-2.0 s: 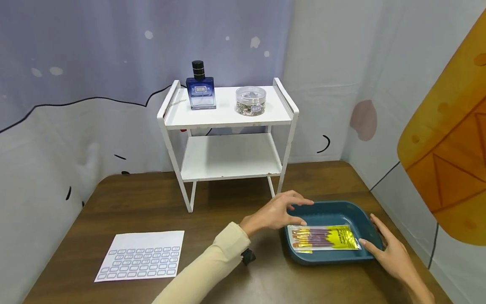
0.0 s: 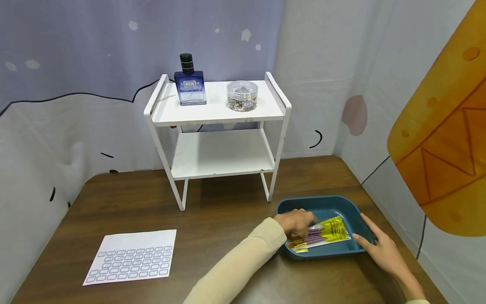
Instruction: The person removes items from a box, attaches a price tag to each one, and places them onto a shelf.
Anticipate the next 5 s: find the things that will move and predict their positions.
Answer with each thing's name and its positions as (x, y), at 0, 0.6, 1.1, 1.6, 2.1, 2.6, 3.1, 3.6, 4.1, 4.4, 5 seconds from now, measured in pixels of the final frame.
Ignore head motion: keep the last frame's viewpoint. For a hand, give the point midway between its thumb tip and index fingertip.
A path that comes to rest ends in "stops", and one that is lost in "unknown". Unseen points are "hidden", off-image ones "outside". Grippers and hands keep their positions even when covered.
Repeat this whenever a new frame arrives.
yellow packet of paintbrushes: (313, 235) (313, 229) (307, 211) (277, 224) (235, 241) (220, 251) stops
left hand: (307, 230) (306, 223) (304, 207) (278, 216) (240, 233) (226, 244) (228, 239) (225, 231) (175, 216) (139, 224) (111, 243)
right hand: (353, 222) (352, 222) (353, 222) (353, 222) (353, 222) (352, 222) (353, 222) (352, 221) (334, 196) (289, 189) (172, 256)

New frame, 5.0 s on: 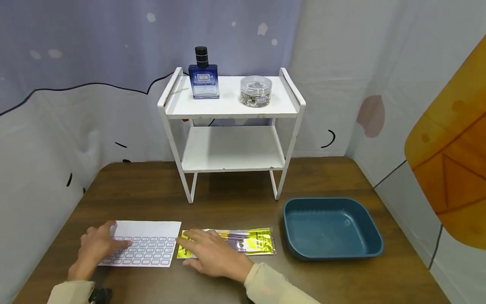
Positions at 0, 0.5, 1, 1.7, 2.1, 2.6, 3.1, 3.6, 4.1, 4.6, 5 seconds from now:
white sheet of price labels: (138, 243) (137, 243) (140, 241) (136, 238) (136, 217) (170, 204) (184, 206) (197, 214) (210, 226) (223, 236) (225, 232)
left hand: (122, 231) (117, 232) (121, 226) (109, 222) (117, 204) (141, 195) (150, 196) (164, 200) (187, 207) (196, 207) (195, 206)
right hand: (179, 247) (159, 272) unknown

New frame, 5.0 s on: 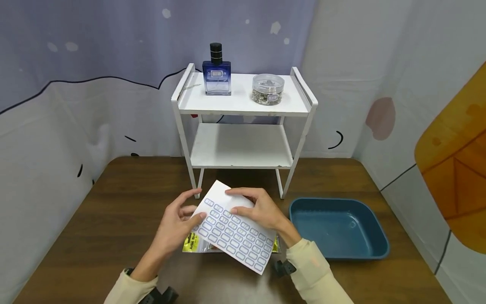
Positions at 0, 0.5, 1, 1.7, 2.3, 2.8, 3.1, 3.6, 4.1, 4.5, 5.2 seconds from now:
white sheet of price labels: (235, 227) (235, 225) (233, 217) (233, 220) (234, 218) (233, 220) (235, 224) (235, 227) (236, 229) (231, 223) (219, 214)
small price label sticker: hidden hidden (220, 199) (224, 199) (224, 196) (226, 199) (226, 198) (227, 198) (228, 197) (231, 193) (236, 192)
left hand: (203, 201) (207, 206) (216, 204) (220, 204) (221, 204) (223, 206) (225, 206) (226, 208) (225, 207) (222, 206) (200, 199)
right hand: (226, 201) (230, 198) (227, 193) (222, 195) (222, 196) (222, 196) (222, 197) (224, 198) (227, 196) (229, 197) (238, 190)

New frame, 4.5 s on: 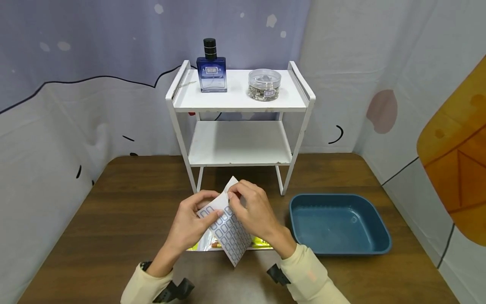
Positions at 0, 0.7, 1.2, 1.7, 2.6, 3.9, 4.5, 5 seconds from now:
white sheet of price labels: (229, 222) (217, 213) (166, 213) (146, 228) (138, 229) stops
small price label sticker: (229, 192) (234, 190) (241, 192) (244, 200) (243, 217) (245, 224) (244, 227) hidden
left hand: (220, 205) (198, 198) (142, 203) (112, 224) (106, 225) (217, 250) stops
right hand: (227, 195) (236, 188) (243, 190) (246, 198) (244, 215) (245, 221) stops

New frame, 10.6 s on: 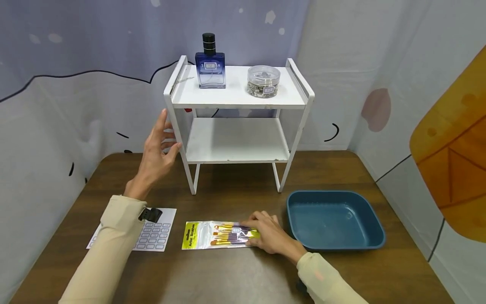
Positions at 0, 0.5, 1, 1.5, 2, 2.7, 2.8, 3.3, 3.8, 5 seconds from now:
yellow packet of paintbrushes: (229, 235) (229, 235) (227, 236) (227, 233) (227, 231) (225, 208) (226, 199) (232, 166) (229, 153) (230, 149)
small price label sticker: (236, 230) (236, 230) (236, 231) (236, 229) (238, 229) (239, 206) (241, 197) (247, 164) (243, 150) hidden
right hand: (239, 232) (239, 233) (238, 233) (238, 230) (240, 227) (241, 205) (243, 197) (248, 165) (244, 150) (247, 149)

